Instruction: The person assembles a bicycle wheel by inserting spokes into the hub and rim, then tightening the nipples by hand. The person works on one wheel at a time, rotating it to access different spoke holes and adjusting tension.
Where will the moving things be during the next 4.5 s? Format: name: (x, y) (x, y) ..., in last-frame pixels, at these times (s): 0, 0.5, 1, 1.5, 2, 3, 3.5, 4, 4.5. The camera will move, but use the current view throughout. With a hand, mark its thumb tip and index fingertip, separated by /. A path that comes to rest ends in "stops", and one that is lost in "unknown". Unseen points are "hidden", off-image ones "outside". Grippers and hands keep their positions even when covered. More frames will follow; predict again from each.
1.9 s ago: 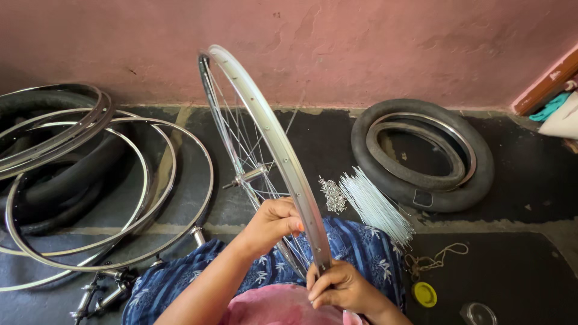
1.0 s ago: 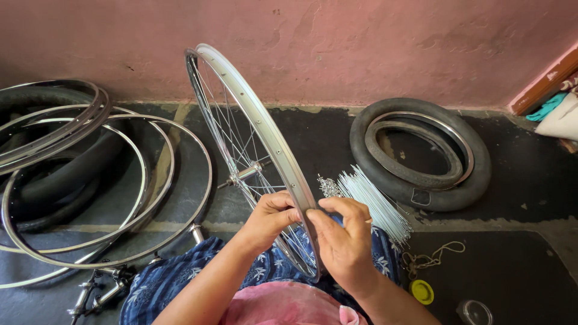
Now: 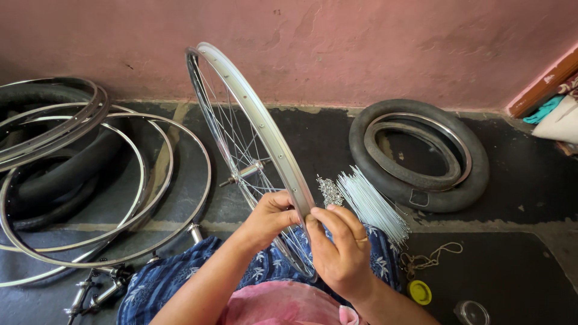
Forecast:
silver spoked bicycle wheel: (252, 167) (252, 169) (253, 168) (251, 169) (253, 167) (254, 167) (246, 161) (232, 158) (236, 151)
left hand: (303, 217)/(307, 211) (301, 225)/(309, 215) (301, 223)/(306, 216) (302, 219)/(303, 215) (302, 217)/(312, 224) (301, 221)/(307, 218) (270, 218)/(262, 181) (163, 230)/(167, 188) (162, 203)/(168, 164)
right hand: (311, 222)/(309, 216) (320, 237)/(315, 223) (312, 228)/(311, 221) (315, 237)/(315, 233) (319, 256)/(316, 248) (321, 266)/(336, 242) (274, 258)/(294, 229) (273, 184)/(274, 175) (248, 206)/(239, 199)

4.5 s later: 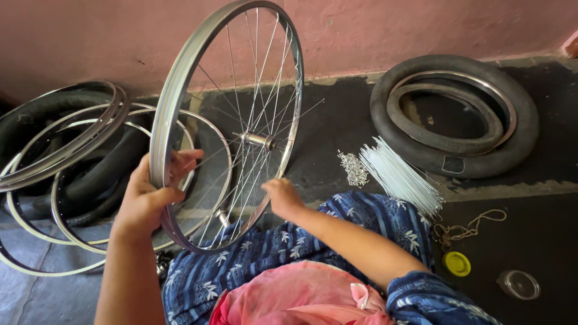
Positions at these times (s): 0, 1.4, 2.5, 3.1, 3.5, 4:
silver spoked bicycle wheel: (246, 137) (244, 149) (234, 153) (245, 115) (246, 101) (257, 120)
left hand: (179, 197)/(179, 159) (211, 233)/(211, 196) (215, 245)/(212, 209) (209, 186)/(207, 152) (203, 157)/(201, 127) (257, 182)/(253, 153)
right hand: (269, 190)/(259, 184) (240, 136)/(236, 133) (305, 137)/(301, 132) (341, 155)/(343, 156) (339, 154)/(339, 156) (322, 187)/(318, 189)

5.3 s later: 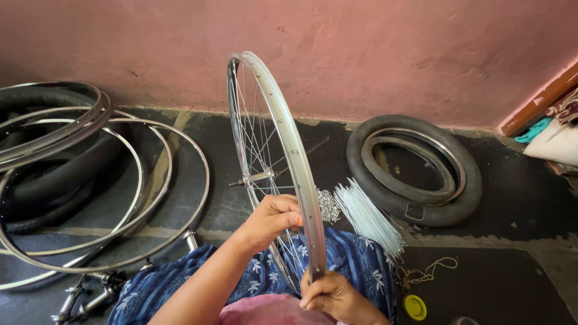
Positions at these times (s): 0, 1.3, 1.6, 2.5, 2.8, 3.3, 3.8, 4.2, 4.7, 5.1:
silver spoked bicycle wheel: (269, 175) (261, 174) (259, 172) (258, 169) (260, 168) (262, 169) (261, 169) (264, 169) (264, 167) (234, 163)
small metal spoke nipple: (304, 308) (304, 213) (304, 209) (307, 222) (308, 222) (307, 223) (305, 224) (303, 225) hidden hidden
left hand: (301, 219)/(305, 223) (300, 211)/(305, 210) (300, 210)/(304, 210) (298, 218)/(309, 219) (300, 216)/(310, 219) (301, 214)/(311, 219) (298, 215)/(307, 224) (300, 217)/(309, 230) (291, 211)/(304, 208) (224, 233)/(215, 192)
right hand: (305, 312)/(305, 308) (309, 220)/(306, 212) (308, 215)/(308, 207) (309, 266)/(327, 246) (305, 275)/(326, 259) (305, 274)/(321, 259) (302, 275)/(319, 262) (301, 275)/(319, 263) (296, 271)/(319, 254) (274, 214)/(274, 202)

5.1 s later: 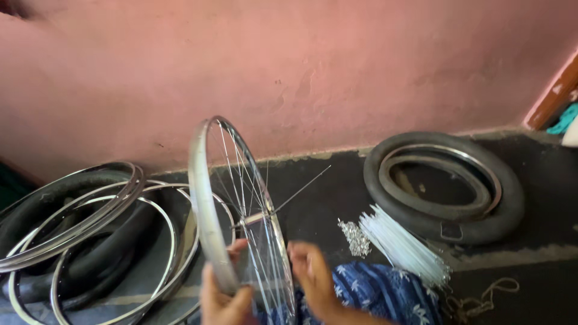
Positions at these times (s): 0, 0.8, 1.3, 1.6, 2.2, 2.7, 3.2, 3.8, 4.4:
silver spoked bicycle wheel: (247, 218) (254, 222) (263, 222) (268, 224) (257, 222) (251, 229) (241, 229) (243, 209) (249, 199)
left hand: (247, 289)/(234, 249) (215, 301)/(216, 265) (224, 309)/(231, 274) (228, 311)/(239, 272) outside/(222, 300) (231, 278)/(217, 237) outside/(203, 324) (213, 305)/(208, 280) (215, 289)/(215, 265)
right hand: (295, 260)/(294, 247) (264, 223)/(251, 207) (261, 224)/(251, 207) (275, 214)/(287, 220) (266, 213)/(264, 210) (246, 239)/(243, 237) (327, 214)/(324, 210) (341, 220)/(337, 217) (338, 229)/(336, 230)

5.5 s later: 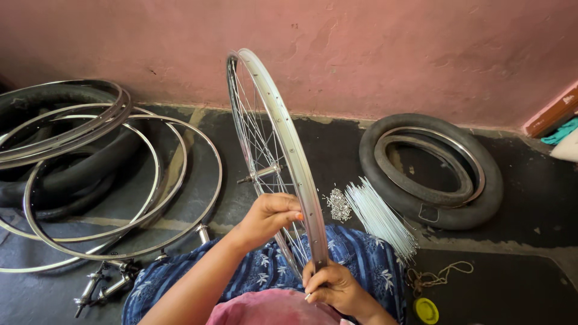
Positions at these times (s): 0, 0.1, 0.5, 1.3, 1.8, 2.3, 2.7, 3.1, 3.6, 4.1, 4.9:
small metal spoke nipple: (307, 297) (307, 299) (320, 303) (313, 211) (312, 213) (313, 213) (313, 213) (313, 212) (311, 220) (309, 226) (307, 225)
right hand: (309, 302)/(310, 293) (308, 304)/(310, 295) (323, 303)/(325, 295) (317, 220)/(315, 211) (314, 220)/(315, 215) (314, 220)/(316, 214) (315, 220)/(314, 214) (316, 218)/(315, 212) (313, 232)/(310, 220) (311, 267)/(322, 249) (306, 267)/(311, 252)

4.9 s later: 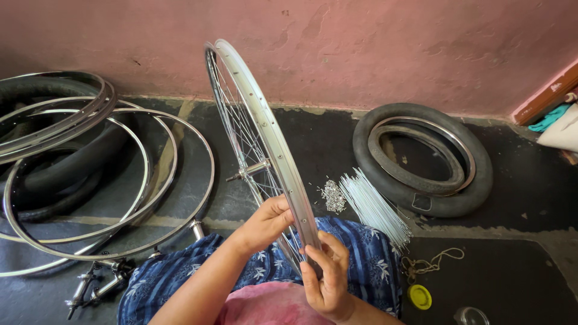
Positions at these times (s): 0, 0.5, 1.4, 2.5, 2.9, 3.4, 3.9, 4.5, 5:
silver spoked bicycle wheel: (260, 165) (259, 166) (221, 155) (236, 148) (234, 154) (241, 159) (244, 158) (235, 162) (237, 162)
left hand: (299, 213)/(310, 218) (295, 217)/(305, 217) (189, 219)/(184, 187) (169, 202)/(176, 171) (193, 220)/(191, 198) (203, 236)/(205, 216) (201, 252)/(199, 235) (208, 228)/(180, 183) (192, 263)/(198, 223)
right hand: (305, 262)/(309, 247) (304, 263)/(307, 248) (261, 220)/(255, 216) (231, 213)/(223, 206) (235, 164)/(218, 146) (245, 150)/(257, 158) (251, 151)/(247, 149) (229, 170)/(229, 167) (308, 158)/(305, 153)

